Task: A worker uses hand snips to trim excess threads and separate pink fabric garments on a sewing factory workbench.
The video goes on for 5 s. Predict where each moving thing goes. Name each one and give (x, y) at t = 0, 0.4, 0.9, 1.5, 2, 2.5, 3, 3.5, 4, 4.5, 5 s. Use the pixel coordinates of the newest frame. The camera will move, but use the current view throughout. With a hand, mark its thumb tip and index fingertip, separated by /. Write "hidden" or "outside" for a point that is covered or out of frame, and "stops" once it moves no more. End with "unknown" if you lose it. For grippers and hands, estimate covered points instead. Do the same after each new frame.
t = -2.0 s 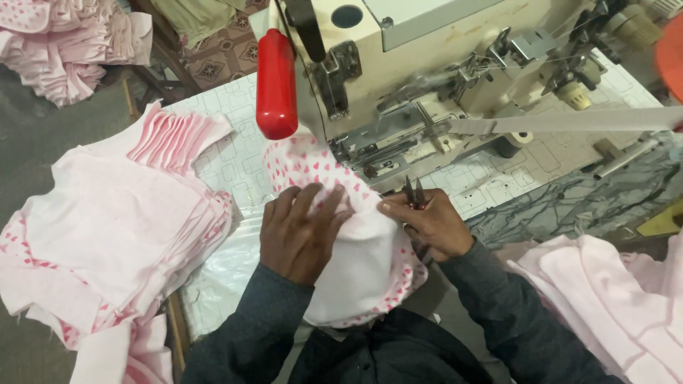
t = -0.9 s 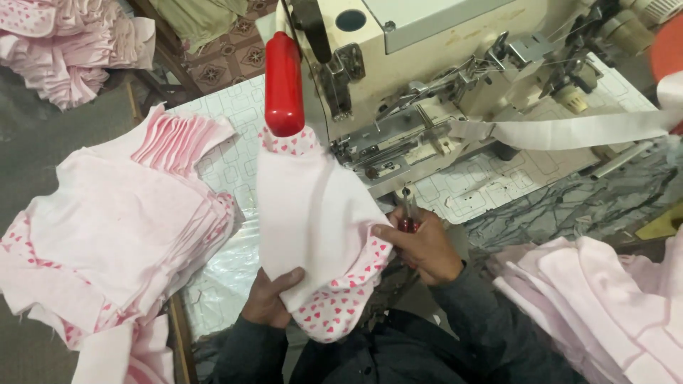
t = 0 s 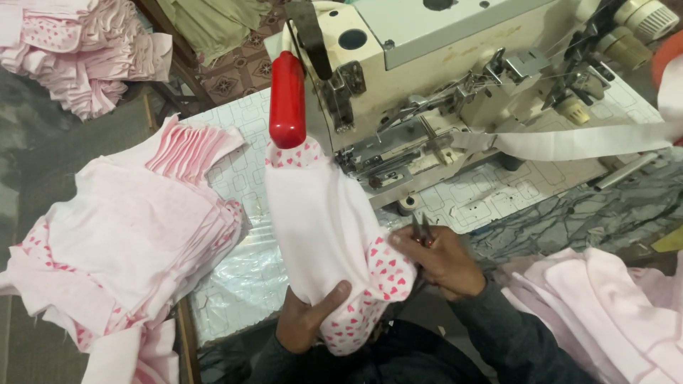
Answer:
red-handled thread snips: (423, 235) (411, 225) (414, 228) (421, 239) (428, 240) (414, 214) (389, 221) (359, 248) (397, 208) (396, 204) (391, 207)
pink garment with heart print: (329, 243) (326, 241) (323, 242) (326, 250) (327, 253) (305, 209) (298, 209) (302, 201) (314, 195) (310, 190) (307, 186)
left hand: (346, 280)/(327, 243) (333, 290)/(321, 256) (338, 297)/(328, 264) (330, 312)/(330, 298) (325, 313)/(311, 332) (285, 222)/(273, 211) (224, 217)/(205, 206) (347, 209)/(358, 185) (359, 239)/(358, 176) (338, 219)/(336, 193) (342, 209)/(332, 184)
right hand: (390, 241)/(388, 248) (382, 241)/(378, 242) (388, 238)/(383, 243) (390, 249)/(386, 251) (398, 248)/(393, 250) (380, 219)/(383, 216) (362, 215)/(365, 218) (336, 249)/(337, 260) (370, 210)/(367, 224) (367, 202)/(363, 209) (365, 205)/(363, 211)

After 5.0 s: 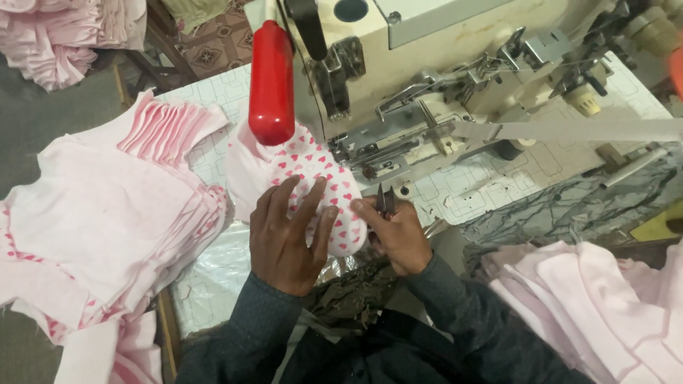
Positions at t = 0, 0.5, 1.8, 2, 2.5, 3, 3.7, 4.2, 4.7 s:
red-handled thread snips: (385, 205) (362, 224) (77, 205) (98, 200) (196, 245) (371, 224) (400, 218) (388, 206) (381, 246)
pink garment with heart print: (296, 179) (278, 153) (280, 142) (280, 142) (280, 142) (280, 142) (280, 142) (250, 136) (244, 142)
pink garment with heart print: (96, 211) (96, 211) (9, 268) (47, 268) (110, 280) (286, 269) (316, 237) (311, 217) (313, 228)
left hand: (332, 209)/(322, 181) (289, 162)/(287, 141) (63, 177)/(43, 184) (70, 209)/(45, 202) (94, 209)/(80, 208) (318, 191)/(318, 183) (336, 193)/(330, 172) (312, 153)/(311, 135) (323, 203)/(335, 179)
right hand: (357, 203)/(355, 208) (330, 228)/(324, 238) (38, 221)/(40, 197) (75, 219)/(73, 213) (166, 268)/(164, 233) (333, 250)/(340, 222) (367, 219)/(365, 224) (356, 203)/(358, 206) (345, 245)/(353, 254)

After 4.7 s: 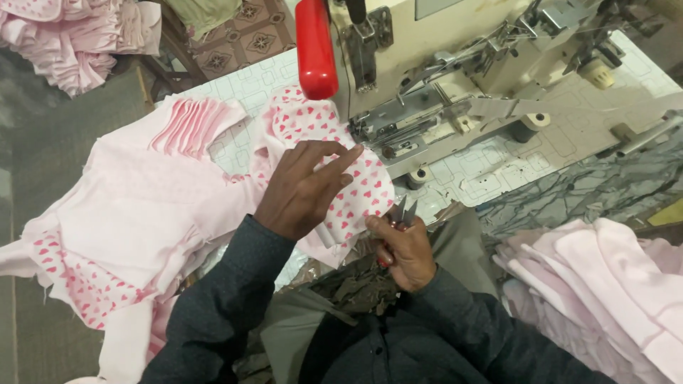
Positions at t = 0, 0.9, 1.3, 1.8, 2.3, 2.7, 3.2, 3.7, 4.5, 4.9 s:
red-handled thread snips: (401, 219) (368, 227) (406, 203) (416, 182) (435, 216) (327, 264) (275, 243) (275, 234) (269, 240) (261, 245)
pink garment with heart print: (288, 115) (288, 115) (288, 115) (271, 144) (236, 189) (236, 191) (229, 183) (226, 186) (225, 196) (222, 195)
pink garment with heart print: (339, 197) (332, 183) (332, 194) (325, 186) (332, 179) stops
left hand: (347, 175)/(358, 152) (357, 206)/(371, 154) (370, 223)/(370, 148) (292, 125)/(297, 90) (273, 272)/(217, 245) (261, 237)/(255, 231) (256, 233)/(252, 230) (250, 237)/(244, 230) (248, 254)/(245, 242) (254, 260)/(250, 246)
right hand: (366, 219)/(374, 228) (339, 224)/(345, 236) (382, 198)/(381, 198) (378, 171)/(400, 174) (417, 227)/(426, 199) (327, 259)/(310, 240) (275, 225)/(261, 237) (274, 217)/(271, 225) (260, 257)/(265, 234) (259, 256)/(263, 238)

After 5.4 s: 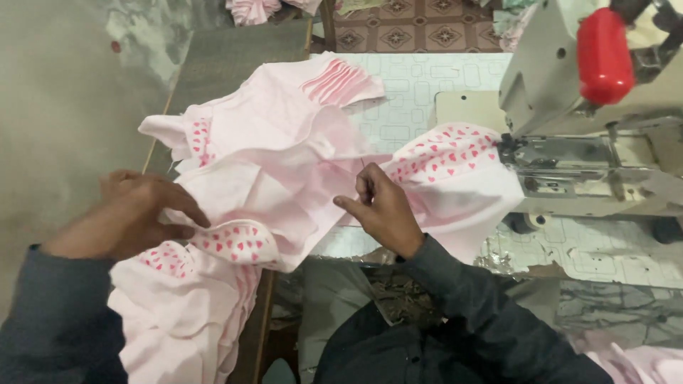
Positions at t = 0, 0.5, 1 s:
red-handled thread snips: (366, 183) (313, 150) (233, 121)
pink garment with heart print: (272, 203) (287, 203) (227, 244)
left hand: (186, 242)/(208, 225) (273, 179)/(230, 185) (82, 301)/(109, 251)
right hand: (339, 200)/(365, 195) (315, 163)/(318, 156) (217, 157)/(247, 144)

